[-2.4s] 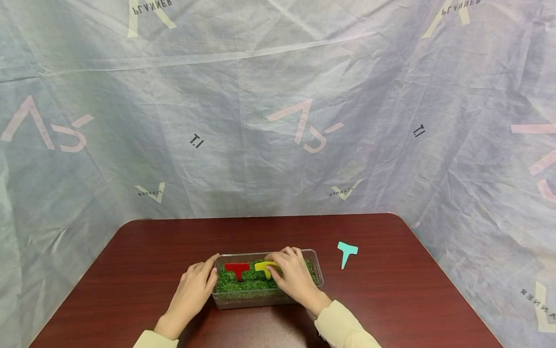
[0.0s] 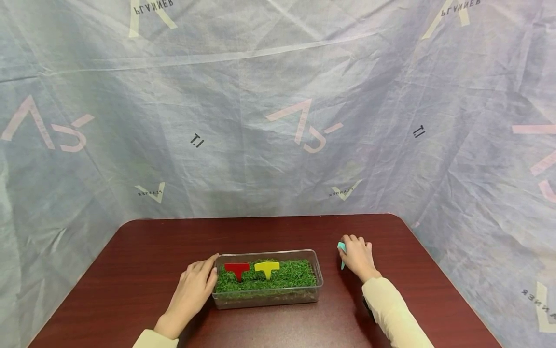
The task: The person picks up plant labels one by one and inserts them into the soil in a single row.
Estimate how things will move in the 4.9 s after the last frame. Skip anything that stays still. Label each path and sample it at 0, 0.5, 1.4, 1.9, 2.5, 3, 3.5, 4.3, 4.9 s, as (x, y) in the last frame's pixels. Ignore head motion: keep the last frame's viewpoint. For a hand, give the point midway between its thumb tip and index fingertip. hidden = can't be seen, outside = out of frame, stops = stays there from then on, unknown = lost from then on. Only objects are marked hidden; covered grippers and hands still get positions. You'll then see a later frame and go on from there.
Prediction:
teal T-shaped plant label: (346, 251) (346, 251) (348, 252) (350, 252) (350, 254) (352, 251) (349, 245) (335, 235) (320, 234)
right hand: (341, 247) (346, 249) (349, 251) (350, 252) (351, 249) (350, 247) (347, 240) (337, 232) (321, 232)

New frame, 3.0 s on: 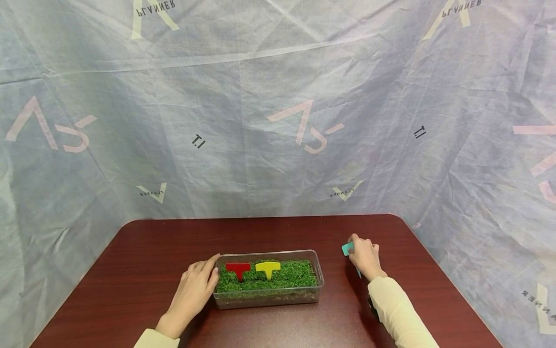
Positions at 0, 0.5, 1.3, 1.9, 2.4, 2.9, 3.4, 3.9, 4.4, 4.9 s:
teal T-shaped plant label: (353, 251) (350, 245) (336, 236) (321, 234) (309, 243) (304, 255) (300, 261) (299, 265) stops
right hand: (351, 247) (348, 240) (338, 232) (322, 232) (311, 241) (304, 252) (300, 258) (298, 263) stops

